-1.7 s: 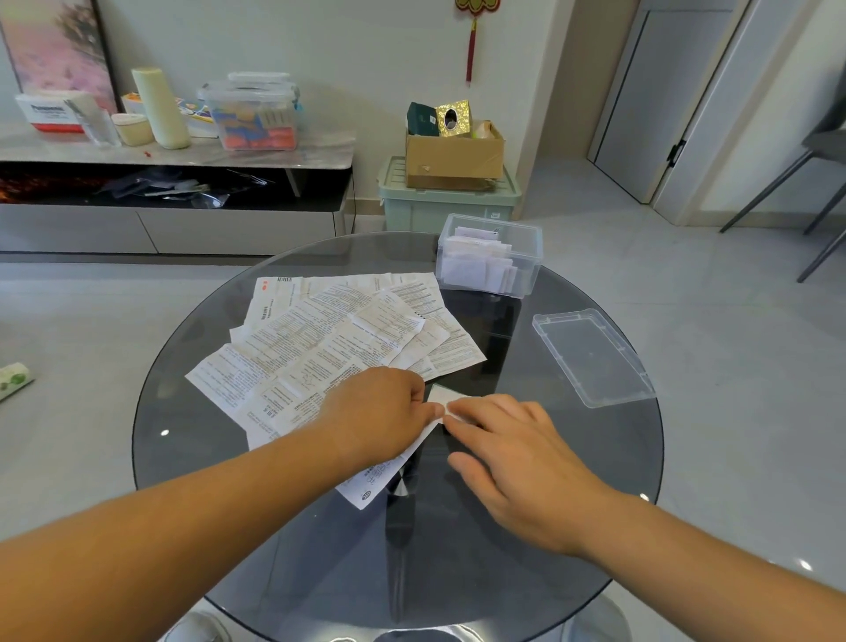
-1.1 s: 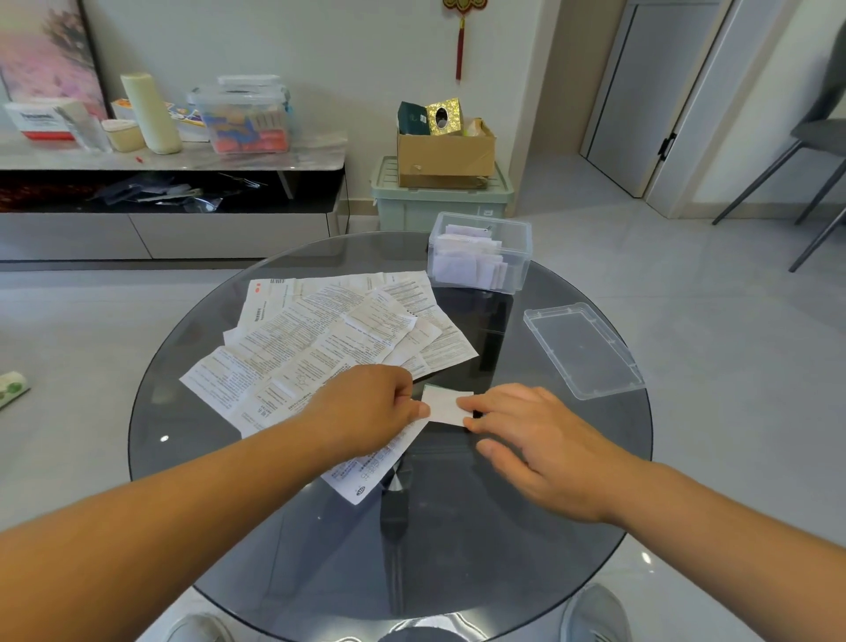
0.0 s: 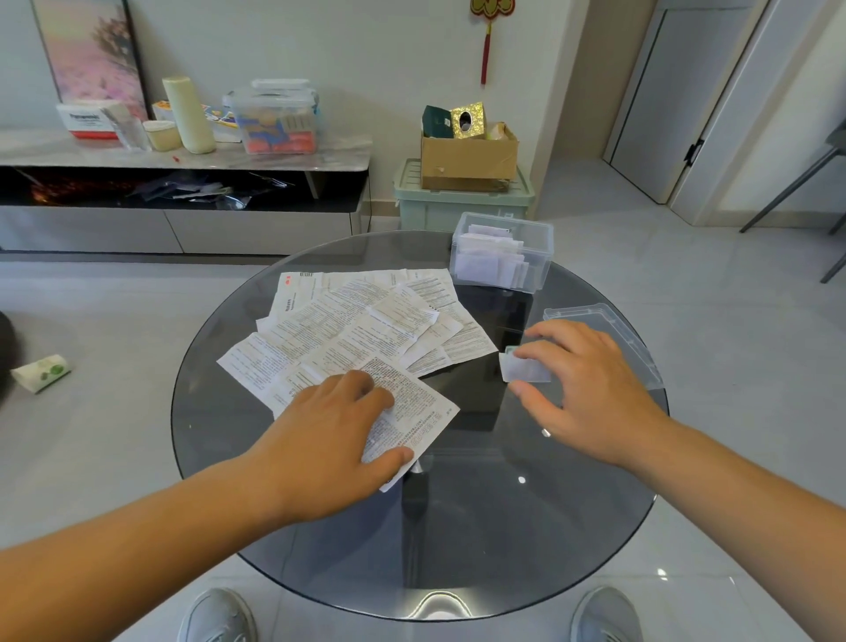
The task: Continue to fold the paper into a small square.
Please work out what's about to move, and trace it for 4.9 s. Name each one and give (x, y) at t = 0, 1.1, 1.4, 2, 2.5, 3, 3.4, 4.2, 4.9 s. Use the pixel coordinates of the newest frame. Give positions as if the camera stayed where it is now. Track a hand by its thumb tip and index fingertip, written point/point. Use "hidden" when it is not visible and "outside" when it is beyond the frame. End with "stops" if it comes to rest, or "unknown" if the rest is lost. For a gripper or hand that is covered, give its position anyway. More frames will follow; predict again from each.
small leaflet with blank back: (394, 417) (432, 513) (426, 480) (413, 455) (404, 462) (419, 451) (444, 434) (448, 445) (542, 381)
left hand: (411, 447)/(397, 399) outside/(439, 528) (406, 526)/(405, 515) (383, 463)/(371, 424) (407, 462)/(387, 434) (407, 432)/(411, 441) (424, 421)/(415, 442) (448, 460)/(444, 395) (515, 401)/(517, 328)
right hand: (517, 382)/(516, 362) (465, 492)/(440, 482) (483, 469)/(444, 482) (434, 472)/(429, 413) (423, 484)/(413, 470) (409, 528)/(415, 436) (450, 435)/(467, 435) (446, 447)/(462, 422) (549, 383)/(553, 373)

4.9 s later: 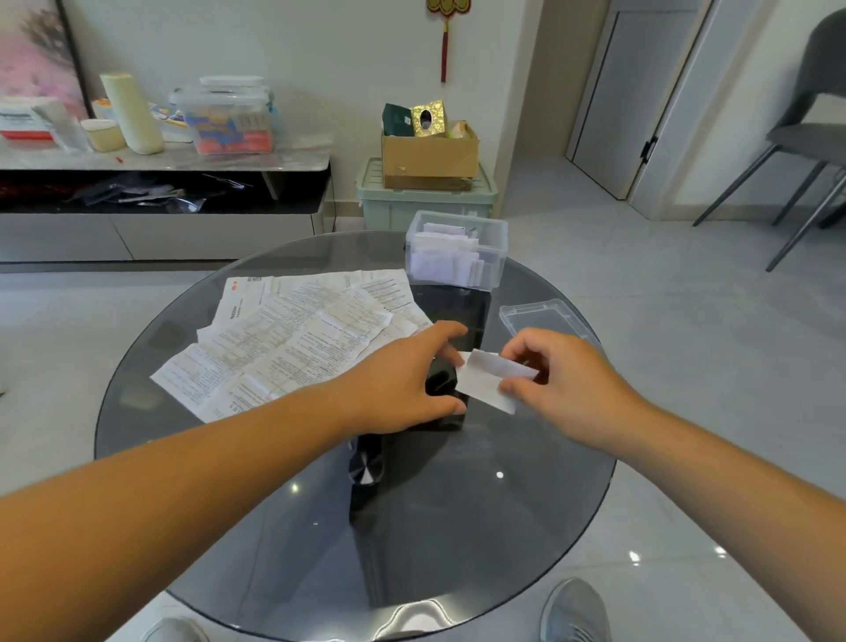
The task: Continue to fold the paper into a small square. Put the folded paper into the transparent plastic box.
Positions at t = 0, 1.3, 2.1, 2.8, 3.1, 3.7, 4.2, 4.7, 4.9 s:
small folded paper with green edge: hidden (475, 358) (479, 365) (483, 364) (480, 340) (480, 282) (478, 290) (467, 200) (465, 207)
small leaflet with blank back: (494, 380) (475, 356) (479, 366) (483, 363) (480, 340) (481, 278) (478, 291) (467, 201) (465, 208)
left hand: (467, 402)/(468, 327) (472, 376)/(462, 334) (464, 380)/(458, 351) (470, 373)/(469, 351) (466, 341)/(466, 337) (456, 278)/(479, 280) (464, 285)/(468, 262) (465, 238)/(452, 202) (459, 260)/(449, 215)
right hand: (501, 382)/(502, 372) (469, 366)/(457, 336) (465, 379)/(465, 347) (462, 383)/(470, 343) (463, 352)/(478, 322) (497, 261)/(476, 273) (481, 289)/(482, 269) (474, 199)/(473, 202) (468, 204)/(468, 207)

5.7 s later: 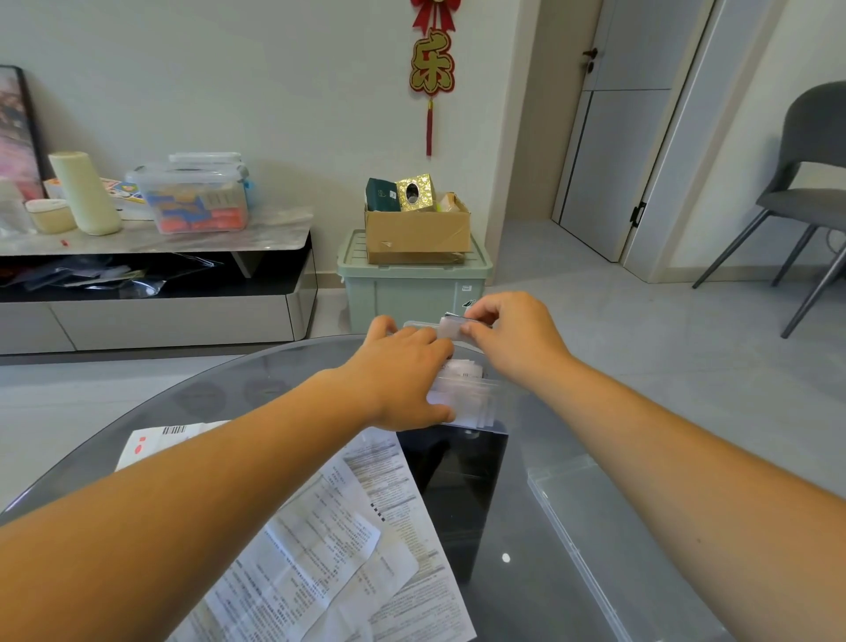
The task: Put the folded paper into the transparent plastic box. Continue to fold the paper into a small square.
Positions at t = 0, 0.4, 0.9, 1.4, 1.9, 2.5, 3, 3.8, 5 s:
two-column printed leaflet: (278, 563) (278, 563) (278, 563) (278, 563) (278, 563) (278, 563) outside outside outside
left hand: (460, 407)/(448, 361) (454, 410)/(455, 343) (455, 406)/(451, 343) (457, 405)/(447, 350) (453, 406)/(453, 351) (447, 410)/(443, 309) (260, 636)/(258, 570) outside outside/(176, 611)
right hand: (463, 323)/(460, 329) (454, 336)/(452, 340) (460, 340)/(446, 352) (478, 335)/(454, 339) (468, 351)/(450, 351) (488, 338)/(463, 329) (379, 632)/(347, 602) outside outside/(358, 609)

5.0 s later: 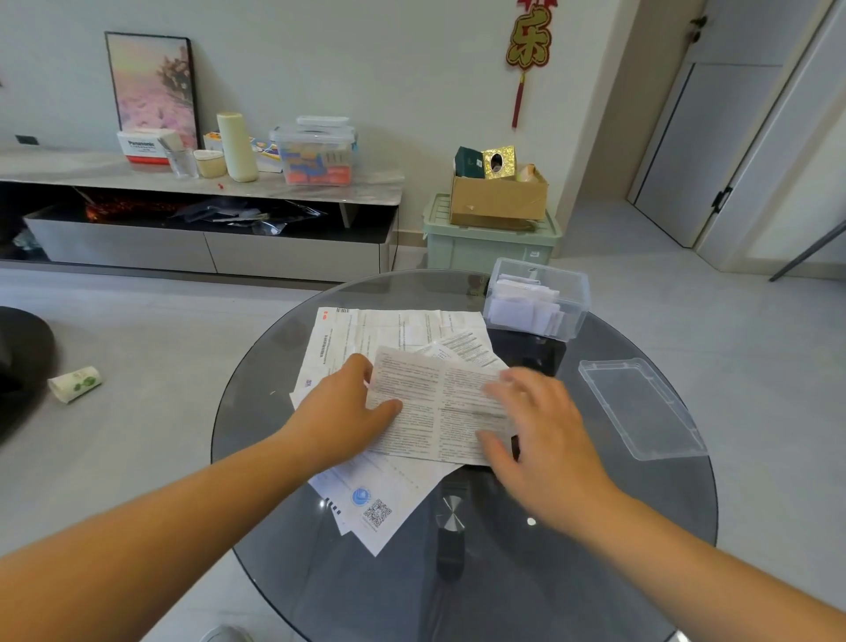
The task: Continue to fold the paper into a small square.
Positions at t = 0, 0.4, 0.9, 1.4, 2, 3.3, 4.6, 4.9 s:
two-column printed leaflet: (439, 408) (436, 419) (441, 420) (450, 412) (464, 417) (492, 451) (486, 432) (489, 429)
left hand: (401, 400)/(382, 379) (428, 442)/(430, 404) (432, 443)/(424, 405) (457, 459)/(447, 402) (451, 402)/(466, 348) (462, 514)/(474, 431) (466, 427)/(471, 400) (472, 430)/(469, 395)
right hand: (480, 427)/(483, 384) (458, 448)/(446, 439) (489, 439)/(484, 447) (481, 400)/(507, 380) (518, 401)/(506, 389) (510, 438)/(495, 446) (522, 438)/(514, 408) (528, 405)/(542, 386)

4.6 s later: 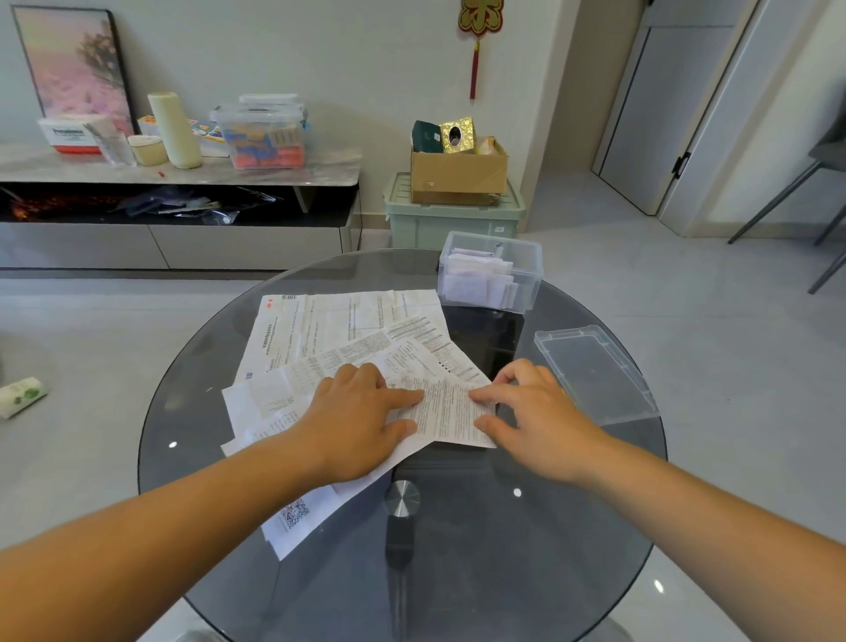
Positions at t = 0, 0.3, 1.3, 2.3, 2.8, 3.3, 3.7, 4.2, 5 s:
two-column printed leaflet: (443, 412) (445, 408) (442, 414) (437, 433) (440, 436) (442, 431) (462, 427) (503, 401) (497, 400)
leaflet with blue seal and QR code: (341, 447) (341, 447) (341, 447) (341, 447) (341, 447) (341, 447) (341, 447) (318, 436) (318, 446)
left hand: (416, 408)/(423, 380) (422, 411)/(421, 375) (439, 428)/(429, 403) (429, 437)/(426, 412) (428, 441)/(429, 413) (434, 446)/(426, 384) (417, 442)/(403, 393) (376, 401)/(363, 362) (315, 389)/(301, 359)
right hand: (474, 415)/(467, 385) (479, 381)/(494, 360) (449, 396)/(444, 401) (441, 445)/(444, 411) (461, 424)/(459, 404) (442, 423)/(451, 398) (466, 420)/(470, 403) (502, 370)/(507, 354) (383, 443)/(377, 416)

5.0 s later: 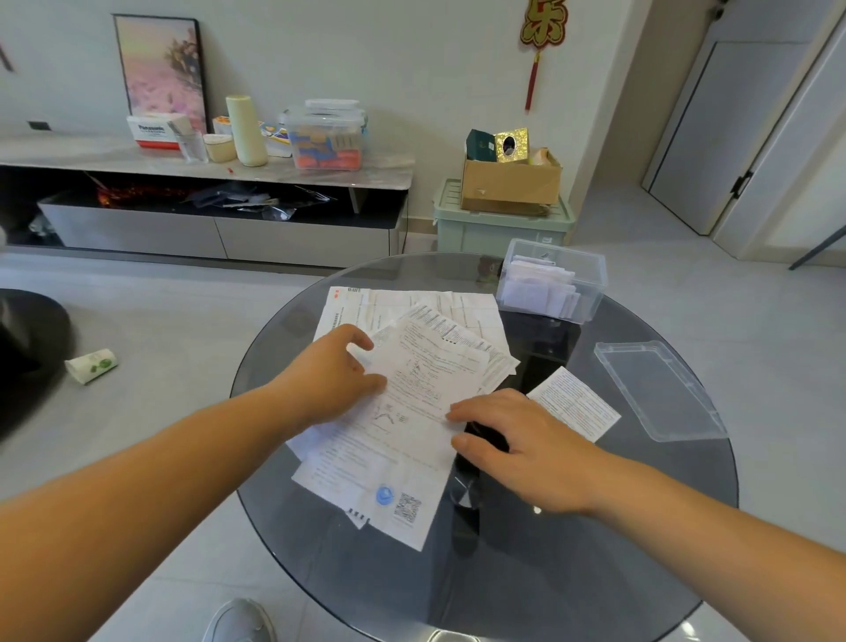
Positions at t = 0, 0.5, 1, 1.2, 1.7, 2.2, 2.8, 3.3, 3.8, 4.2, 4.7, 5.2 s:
leaflet with blue seal and QR code: (397, 430) (450, 427) (467, 423) (462, 425) (455, 392) (436, 375) (447, 398) (472, 421) (475, 415) (475, 422) (464, 418) (466, 418)
long creased printed sheet: (383, 384) (383, 384) (383, 384) (383, 384) (383, 384) (391, 424) (394, 431) (397, 440) (397, 440) (395, 451) (395, 453) (387, 467)
left hand: (386, 378)/(373, 349) (398, 408)/(412, 402) (411, 542)/(458, 420) (428, 485)/(448, 422) (424, 363)/(421, 381) (428, 396)/(400, 316) (438, 421)/(433, 382) (448, 460)/(454, 421) (454, 431)/(450, 413) (451, 423)/(448, 419) (457, 425)/(449, 383) (458, 406)/(440, 400)
right hand: (455, 434)/(444, 409) (506, 491)/(473, 415) (516, 387)/(492, 417) (534, 373)/(492, 405) (510, 358)/(510, 349) (472, 444)/(452, 407) (466, 470)/(447, 434) (482, 476)/(487, 456) (475, 464)/(485, 447) (505, 413)/(500, 422) (481, 438)/(468, 429) (475, 455)/(462, 428)

